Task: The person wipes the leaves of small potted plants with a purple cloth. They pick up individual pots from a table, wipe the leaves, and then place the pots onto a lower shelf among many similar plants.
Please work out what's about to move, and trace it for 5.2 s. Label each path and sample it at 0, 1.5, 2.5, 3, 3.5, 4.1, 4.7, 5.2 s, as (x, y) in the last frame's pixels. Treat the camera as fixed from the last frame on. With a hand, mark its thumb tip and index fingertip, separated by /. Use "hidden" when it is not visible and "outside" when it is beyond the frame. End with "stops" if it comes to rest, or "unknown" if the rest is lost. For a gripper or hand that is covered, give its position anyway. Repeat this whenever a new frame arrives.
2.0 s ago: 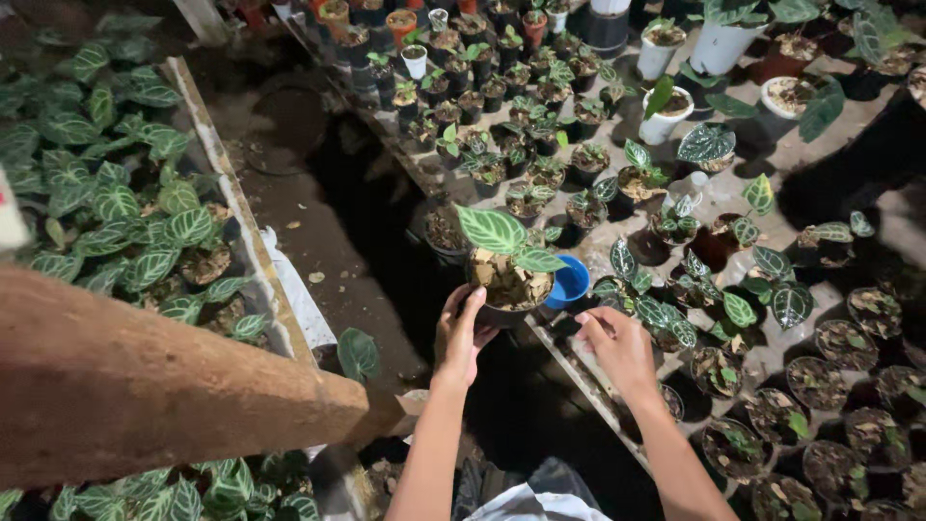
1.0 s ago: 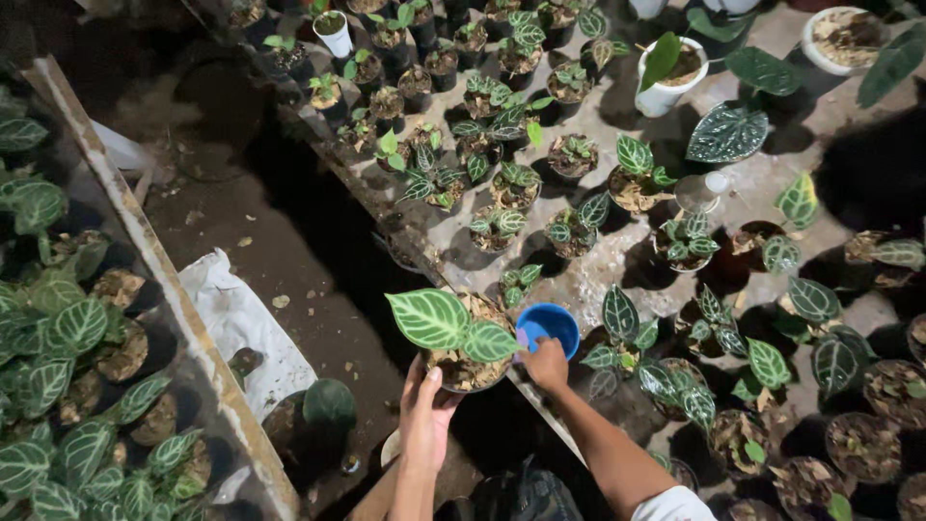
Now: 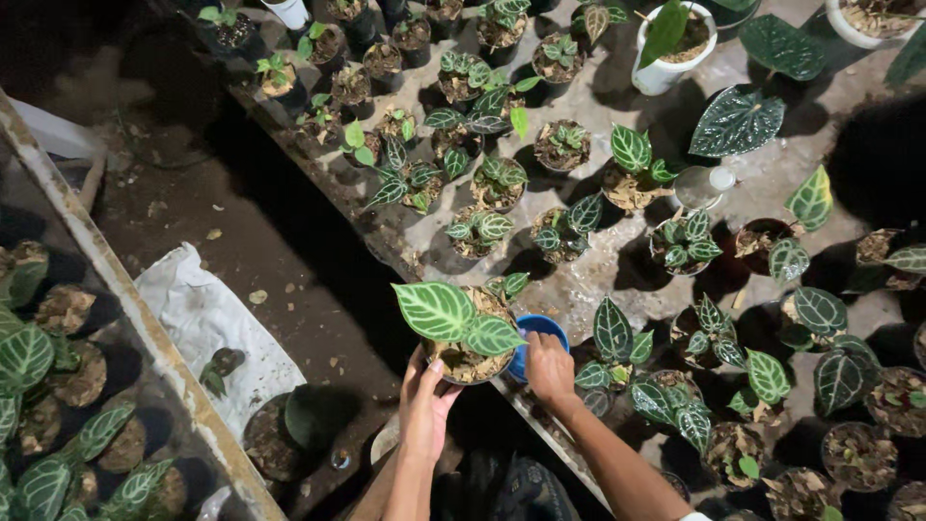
small black pot with veined-leaf plant: (469, 337) (571, 309) (603, 290) (622, 300) (590, 255) (582, 256) (576, 260) (575, 245)
purple cloth: (527, 344) (640, 316) (705, 308) (544, 179) (700, 209) (624, 151) (735, 274) (685, 285)
left hand: (437, 364)/(432, 334) (514, 269)/(526, 281) (541, 280)/(552, 270) (551, 288)/(557, 259) (541, 265)/(536, 227) (537, 267)/(534, 232) (531, 271)/(530, 234) (523, 266)/(526, 232)
right hand: (532, 350)/(533, 346) (628, 326)/(638, 288) (701, 303)/(730, 282) (540, 180)/(558, 182) (702, 200)/(747, 200) (619, 157)/(647, 136) (735, 284)/(774, 272) (683, 290)/(709, 279)

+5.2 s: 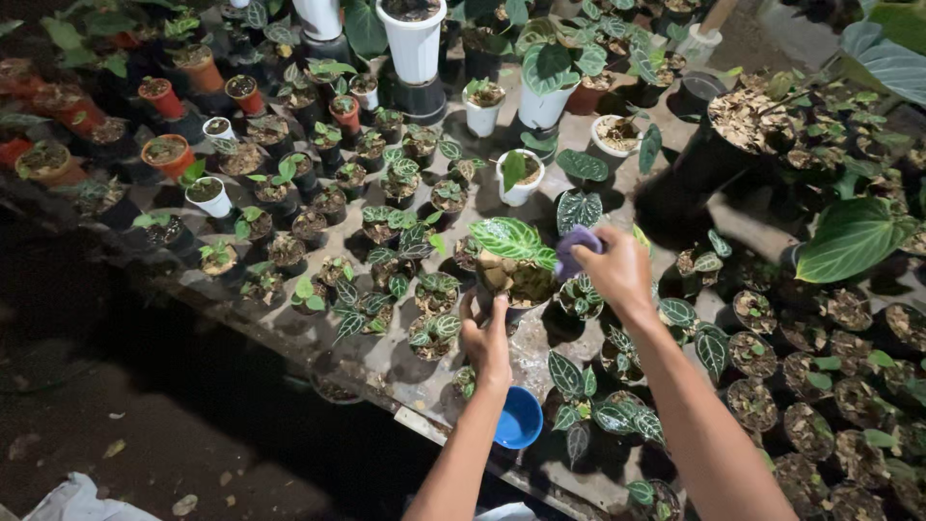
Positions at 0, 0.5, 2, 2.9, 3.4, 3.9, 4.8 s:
small black pot with veined-leaf plant: (514, 271) (519, 271) (551, 317) (541, 315) (556, 335) (570, 354) (562, 346)
purple cloth: (576, 249) (567, 243) (546, 242) (575, 262) (559, 229) (561, 246) (586, 237)
left hand: (499, 298)/(481, 287) (506, 297)/(486, 286) (504, 328)/(512, 326) (496, 330)/(498, 313) (512, 340)/(514, 341) (525, 347)/(534, 340) (515, 342)/(522, 343)
right hand: (577, 251)/(581, 240) (566, 241)/(571, 238) (551, 248)/(541, 251) (575, 253)/(570, 253) (566, 217)/(561, 220) (570, 239)/(554, 240) (598, 224)/(579, 219)

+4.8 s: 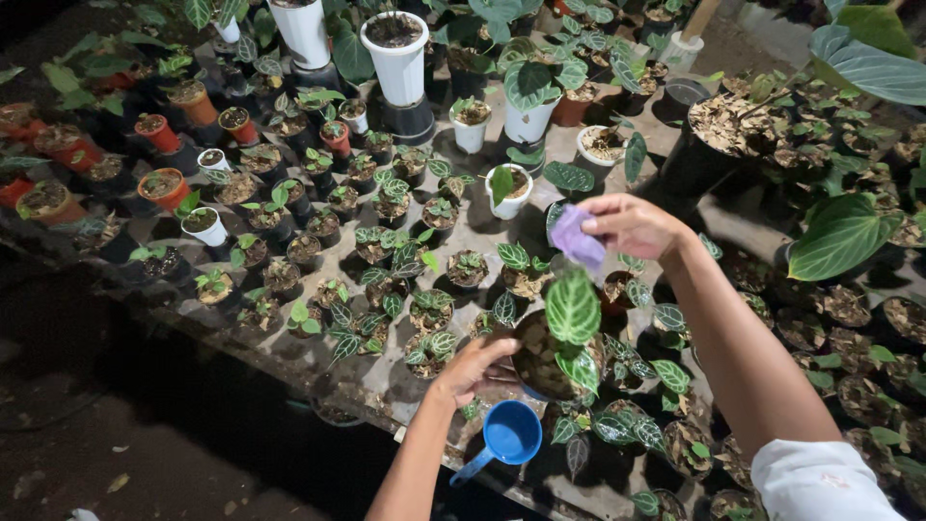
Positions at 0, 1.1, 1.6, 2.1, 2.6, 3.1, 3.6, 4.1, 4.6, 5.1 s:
small black pot with veined-leaf plant: (558, 347) (503, 282) (499, 279) (488, 271) (491, 277) (524, 285) (536, 299) (531, 296) (536, 302) (526, 305)
purple cloth: (576, 237) (545, 272) (568, 263) (541, 280) (550, 257) (566, 249) (525, 229) (553, 194) (522, 229) (583, 199)
left hand: (511, 345)/(519, 345) (481, 309)/(473, 295) (476, 305)/(467, 292) (479, 300)/(460, 291) (480, 303)/(463, 296) (495, 304)/(493, 290) (504, 310)/(496, 296) (494, 312)/(496, 302) (500, 319)/(502, 310) (488, 325)/(492, 312)
right hand: (587, 224)/(568, 219) (558, 273)/(552, 266) (582, 264)/(577, 253) (555, 286)/(551, 282) (566, 258)/(564, 255) (568, 251)/(560, 232) (529, 229)/(521, 209) (559, 193)/(553, 175) (528, 229)/(520, 210) (596, 190)/(593, 185)

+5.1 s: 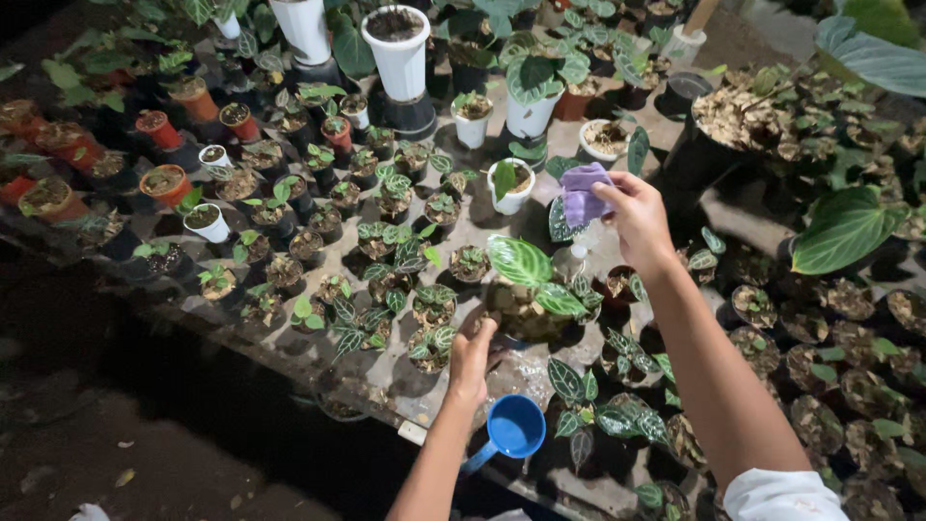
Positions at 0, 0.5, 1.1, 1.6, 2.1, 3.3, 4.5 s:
small black pot with veined-leaf plant: (528, 301) (499, 298) (514, 330) (485, 393) (470, 410) (518, 385) (593, 348)
purple cloth: (584, 194) (579, 253) (596, 292) (540, 371) (508, 427) (507, 441) (507, 441)
left hand: (491, 323)/(494, 309) (476, 329)/(466, 311) (504, 363)/(483, 349) (490, 427)/(466, 416) (469, 444)/(443, 434) (507, 418)/(482, 399) (567, 370)/(552, 356)
right hand: (596, 184)/(593, 178) (597, 251)/(594, 243) (605, 288)/(598, 279) (554, 368)/(549, 362) (517, 416)/(516, 412) (566, 366)/(546, 369) (639, 369)/(629, 357)

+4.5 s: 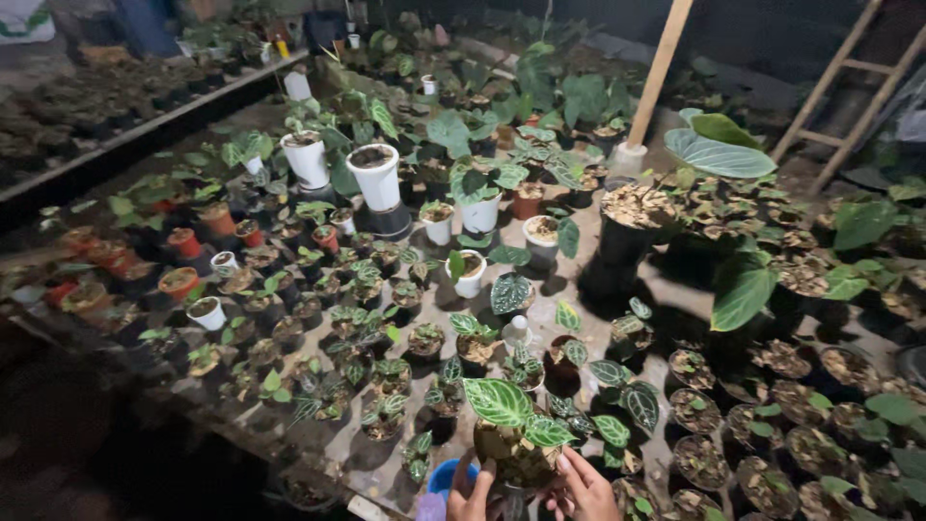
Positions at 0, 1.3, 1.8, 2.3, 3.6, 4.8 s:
small black pot with veined-leaf plant: (518, 441) outside outside outside outside hidden
left hand: (489, 466)/(480, 451) outside outside outside unknown
right hand: (561, 461)/(557, 448) outside/(588, 506) outside outside outside outside

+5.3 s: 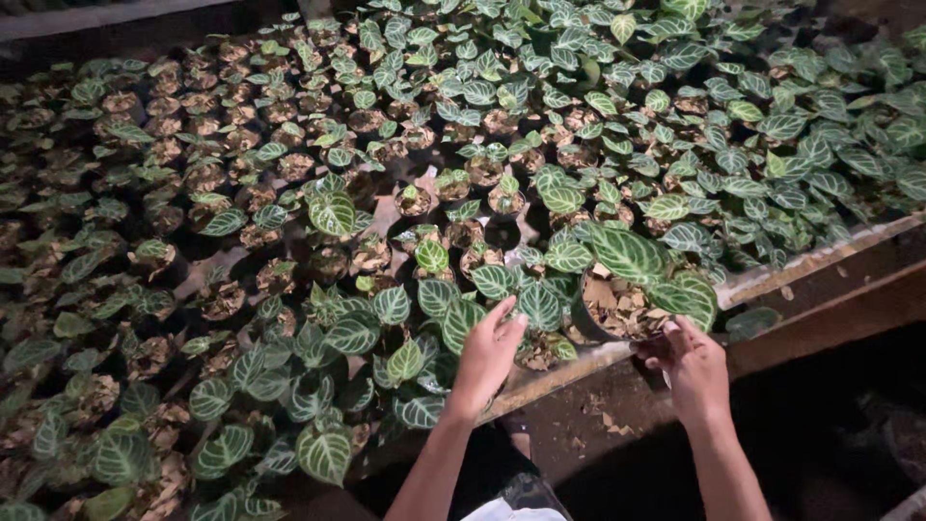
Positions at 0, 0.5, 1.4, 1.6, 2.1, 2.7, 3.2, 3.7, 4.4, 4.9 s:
small black pot with veined-leaf plant: (625, 297) (575, 219) (519, 237) (516, 242) (519, 252) (519, 240) (512, 231) stops
left hand: (522, 321)/(511, 298) (526, 219)/(509, 207) (505, 209)/(490, 206) (509, 204)/(494, 199) (505, 209)/(492, 202) (511, 211)/(497, 205) (522, 233)/(517, 242) (529, 268)/(542, 279) (520, 259)/(514, 246) (550, 159)/(539, 146)
right hand: (671, 324)/(655, 317) (607, 226)/(603, 237) (543, 226)/(535, 227) (532, 229)/(527, 231) (531, 237)/(528, 241) (540, 223)/(540, 226) (554, 206)/(550, 207) (537, 268)/(541, 243) (561, 249)/(560, 245) (573, 159)/(572, 157)

